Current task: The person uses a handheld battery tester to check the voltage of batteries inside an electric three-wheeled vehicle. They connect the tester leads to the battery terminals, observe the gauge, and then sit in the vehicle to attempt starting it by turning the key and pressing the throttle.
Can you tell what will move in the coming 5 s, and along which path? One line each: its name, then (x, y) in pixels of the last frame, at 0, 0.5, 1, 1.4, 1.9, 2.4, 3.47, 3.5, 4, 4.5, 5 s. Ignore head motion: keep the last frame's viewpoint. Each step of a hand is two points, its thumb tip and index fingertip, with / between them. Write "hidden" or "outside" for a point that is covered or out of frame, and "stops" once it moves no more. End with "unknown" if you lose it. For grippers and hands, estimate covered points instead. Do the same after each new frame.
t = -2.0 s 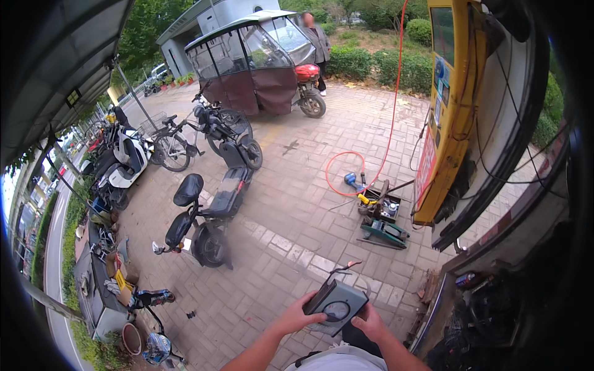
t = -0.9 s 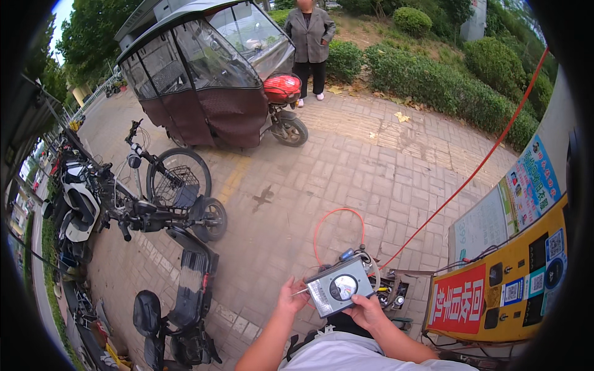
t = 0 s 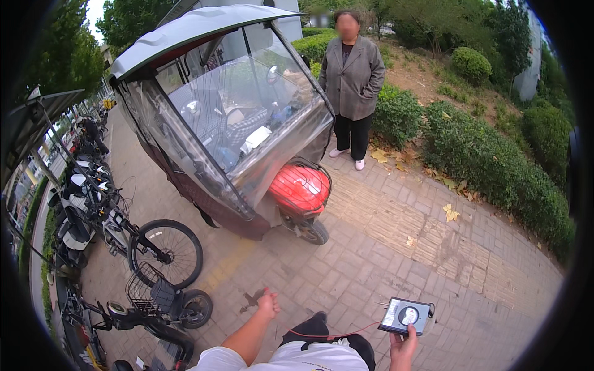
grey analog battery tester: (406, 317) (433, 234) (392, 138) (359, 117) (318, 104) (288, 101) (235, 124) (232, 125) (207, 141) (198, 157) (200, 159)
red-handled test probe: (269, 296) (366, 202) (358, 151) (347, 122) (310, 107) (281, 104) (244, 139) (243, 141) (235, 157) (219, 173) (217, 173)
left hand: (266, 288)/(276, 295) (366, 200)/(369, 208) (366, 149)/(369, 154) (351, 120)/(349, 124) (313, 104)/(309, 106) (283, 102)/(281, 104) (241, 137)/(245, 138) (241, 139)/(244, 139) (234, 156)/(235, 157) (218, 171)/(218, 177) (216, 171)/(217, 175)
right hand: (412, 326)/(410, 323) (438, 238)/(436, 242) (396, 139)/(400, 135) (364, 112)/(363, 113) (322, 97)/(319, 104) (291, 96)/(288, 102) (234, 119)/(234, 123) (231, 119)/(231, 124) (206, 136)/(206, 140) (199, 151)/(196, 155) (200, 153)/(197, 158)

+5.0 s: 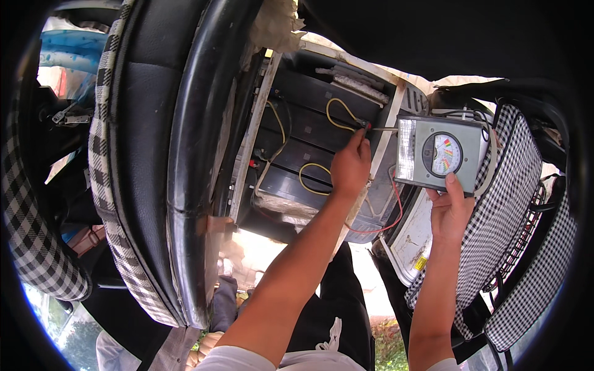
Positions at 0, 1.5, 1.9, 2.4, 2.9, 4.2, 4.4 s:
grey analog battery tester: (439, 154) (347, 89) (323, 85) (322, 85) (324, 86) (404, 132) (396, 128)
red-handled test probe: (362, 137) hidden hidden hidden hidden (270, 124) (267, 123)
left hand: (365, 141)/(362, 131) (366, 144)/(362, 141) (360, 152)/(360, 145) (364, 155)/(361, 150) (362, 152)/(362, 149) (274, 125)/(271, 118) (270, 122)/(267, 117)
right hand: (450, 175)/(455, 160) (353, 105)/(365, 98) (323, 101)/(339, 91) (322, 100)/(339, 91) (322, 106)/(339, 91) (402, 154)/(432, 134) (394, 149)/(424, 127)

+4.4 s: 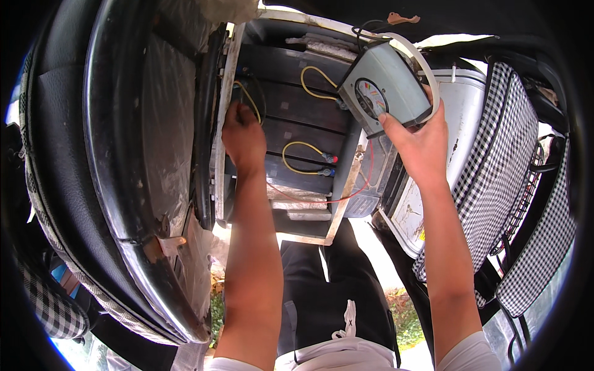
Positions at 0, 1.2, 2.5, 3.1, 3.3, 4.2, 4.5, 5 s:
grey analog battery tester: (384, 91) (380, 86) (376, 78) (400, 131) (381, 140) (373, 137) (281, 119) (274, 119)
red-handled test probe: (239, 106) (240, 99) hidden (280, 175) (291, 181) (325, 173) hidden hidden
left hand: (241, 105)/(238, 99) (245, 97)/(248, 100) (248, 82)/(241, 85) (282, 171)/(281, 164) (296, 184)/(293, 174) (329, 177)/(325, 173) (336, 181)/(329, 182) (338, 183)/(333, 187)
right hand: (385, 115)/(415, 88) (382, 111)/(414, 84) (382, 101)/(405, 66) (403, 159)/(428, 128) (387, 163)/(415, 133) (384, 162)/(400, 132) (282, 144)/(311, 110) (276, 140)/(303, 112)

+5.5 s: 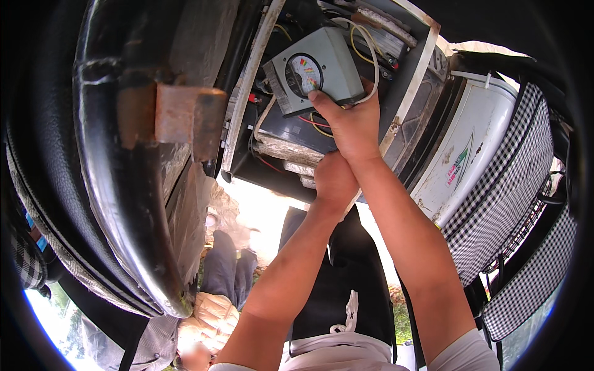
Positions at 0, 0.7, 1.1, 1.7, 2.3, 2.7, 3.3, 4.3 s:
grey analog battery tester: (314, 71) (306, 94) (311, 91) (323, 94) (304, 90) (306, 91) (317, 88) (379, 136)
red-handled test probe: hidden hidden hidden hidden (357, 132) (357, 128) (349, 131) (251, 119)
left hand: (362, 161)/(354, 163) (357, 151)/(351, 135) (364, 152)/(358, 134) (359, 150)/(354, 153) (357, 143)/(356, 136) (358, 141)/(356, 140) (350, 137)/(348, 131) (259, 118)/(260, 118)
right hand: (311, 95)/(344, 78) (294, 119)/(339, 104) (299, 115)/(338, 101) (303, 105)/(329, 51) (301, 90)/(293, 50) (304, 81)/(298, 38) (321, 72)/(332, 24) (365, 129)/(389, 101)

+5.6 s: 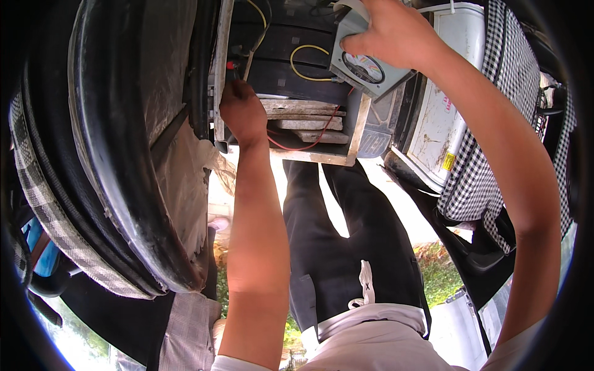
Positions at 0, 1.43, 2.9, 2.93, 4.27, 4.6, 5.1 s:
grey analog battery tester: (369, 60) (364, 47) (385, 327) (383, 325) (294, 281) (292, 261) (290, 249)
red-handled test probe: (233, 82) (236, 73) (338, 279) (336, 277) (277, 268) (274, 258) hidden
dark battery cable with connector: (245, 114) (245, 114) (245, 114) (245, 114) (274, 98) (274, 113) (280, 112)
left hand: (238, 80)/(245, 86) (239, 74)/(241, 77) (366, 313)/(345, 274) (362, 312)/(339, 274) (303, 283)/(276, 270) (300, 267)/(272, 252) (298, 263)/(271, 247)
right hand: (357, 46)/(375, 31) (337, 35)/(346, 12) (381, 311)/(372, 277) (380, 306)/(372, 273) (275, 103)/(272, 100) (286, 116)/(281, 107) (289, 107)/(284, 104)

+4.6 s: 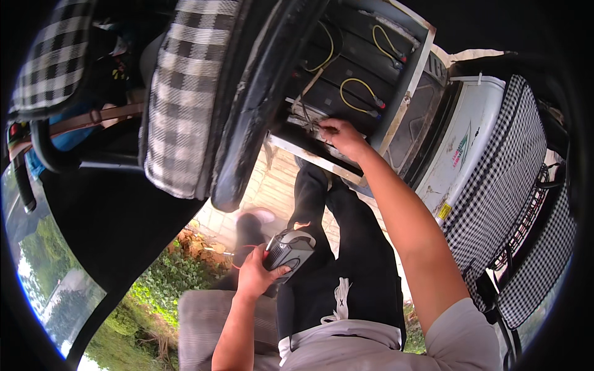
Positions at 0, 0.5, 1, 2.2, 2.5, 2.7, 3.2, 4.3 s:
grey analog battery tester: (288, 255) (289, 245) (286, 242) (295, 237) (341, 217) (386, 224) (506, 224) (492, 203)
red-handled test probe: (266, 253) hidden hidden hidden (299, 218) (346, 213) (398, 229) (399, 155)
dark battery cable with connector: (314, 124) (318, 125) (319, 124) (318, 127) (297, 120) (297, 120) (297, 120) (311, 123)
left hand: (288, 268)/(267, 247) (288, 265)/(267, 243) (284, 264)/(265, 242) (288, 264)/(266, 231) (328, 246)/(307, 207) (372, 235)/(352, 210) (395, 231)/(392, 217) (303, 123)/(299, 121)
right hand: (319, 132)/(317, 125) (324, 126)/(320, 123) (323, 124)/(323, 129) (328, 122)/(325, 131) (373, 202)/(366, 182) (405, 247)/(389, 220) (511, 237)/(508, 227) (318, 130)/(318, 128)

